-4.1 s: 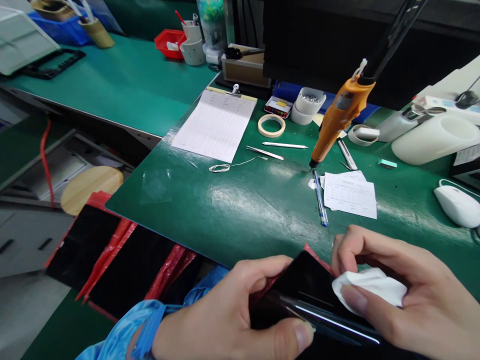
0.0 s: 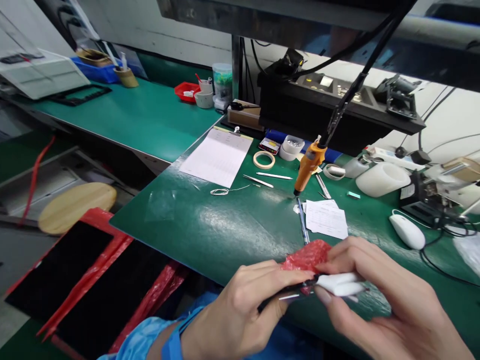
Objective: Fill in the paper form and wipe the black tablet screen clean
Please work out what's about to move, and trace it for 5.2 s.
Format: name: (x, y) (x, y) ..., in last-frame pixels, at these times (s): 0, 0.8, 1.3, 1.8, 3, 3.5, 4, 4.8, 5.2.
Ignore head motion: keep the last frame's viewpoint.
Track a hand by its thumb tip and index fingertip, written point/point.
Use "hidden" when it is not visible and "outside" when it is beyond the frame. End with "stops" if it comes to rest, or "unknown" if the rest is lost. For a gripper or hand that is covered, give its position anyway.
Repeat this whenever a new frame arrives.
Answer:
black tablet with red bubble wrap: (301, 280) (300, 277) (297, 273) (297, 265) (316, 300) (298, 289) (298, 298) (299, 299) (296, 290)
white wiping cloth: (341, 285) (339, 283) (333, 276) (321, 282) hidden hidden (310, 262) (283, 233) (283, 234)
left hand: (294, 291)/(319, 282) (287, 288)/(316, 279) (289, 284)/(309, 276) (281, 291)/(318, 286) (278, 289)/(286, 277) (274, 283)/(276, 273) (281, 290)/(281, 283) (286, 303)/(289, 308) (283, 291)/(282, 294)
right hand: (324, 274)/(338, 291) (321, 270)/(343, 292) (314, 263)/(336, 286) (299, 266)/(332, 292) unknown

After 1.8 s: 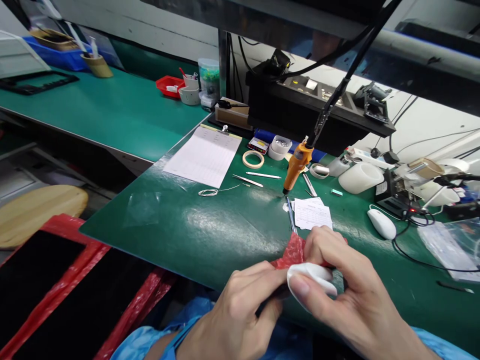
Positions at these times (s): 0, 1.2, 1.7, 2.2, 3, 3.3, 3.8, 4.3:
black tablet with red bubble wrap: (289, 262) (307, 294) (290, 285) (290, 294) (290, 295) (287, 287) stops
white wiping cloth: (312, 277) hidden hidden (300, 258) (273, 231) (274, 232) (274, 233) (276, 228)
left hand: (274, 288)/(309, 281) (271, 288)/(278, 275) (267, 282)/(268, 272) (274, 288)/(274, 281) (278, 300)/(281, 305) (276, 289)/(274, 291) (275, 284)/(283, 290) (268, 277)/(274, 262)

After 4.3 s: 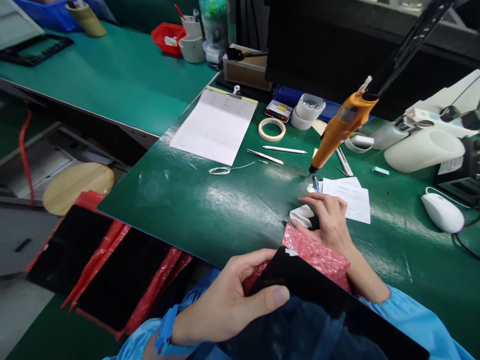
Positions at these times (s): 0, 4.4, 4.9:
black tablet with red bubble wrap: (323, 305) (364, 274) (311, 250)
white wiping cloth: (301, 215) (298, 206) (298, 206)
left hand: (297, 290)/(302, 263) (285, 303)/(302, 291) (256, 263)/(245, 268)
right hand: (294, 214)/(299, 199) (297, 312)/(285, 317) (279, 287)/(264, 274)

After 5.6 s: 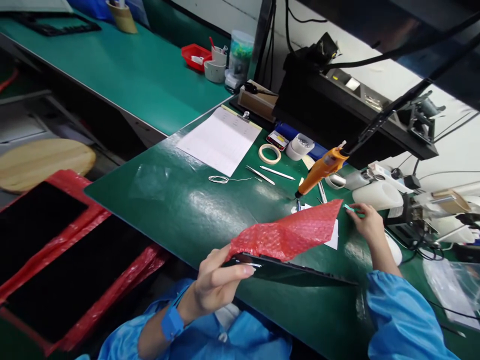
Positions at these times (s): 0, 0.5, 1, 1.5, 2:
black tablet with red bubble wrap: (289, 255) (296, 253) stops
small teal and grey block: (356, 214) (353, 217) (337, 263) (274, 270) (269, 276)
left hand: (238, 261)/(245, 273) (245, 259)/(257, 269) (249, 262)/(265, 274) (251, 276)/(271, 291) (252, 280)/(273, 295)

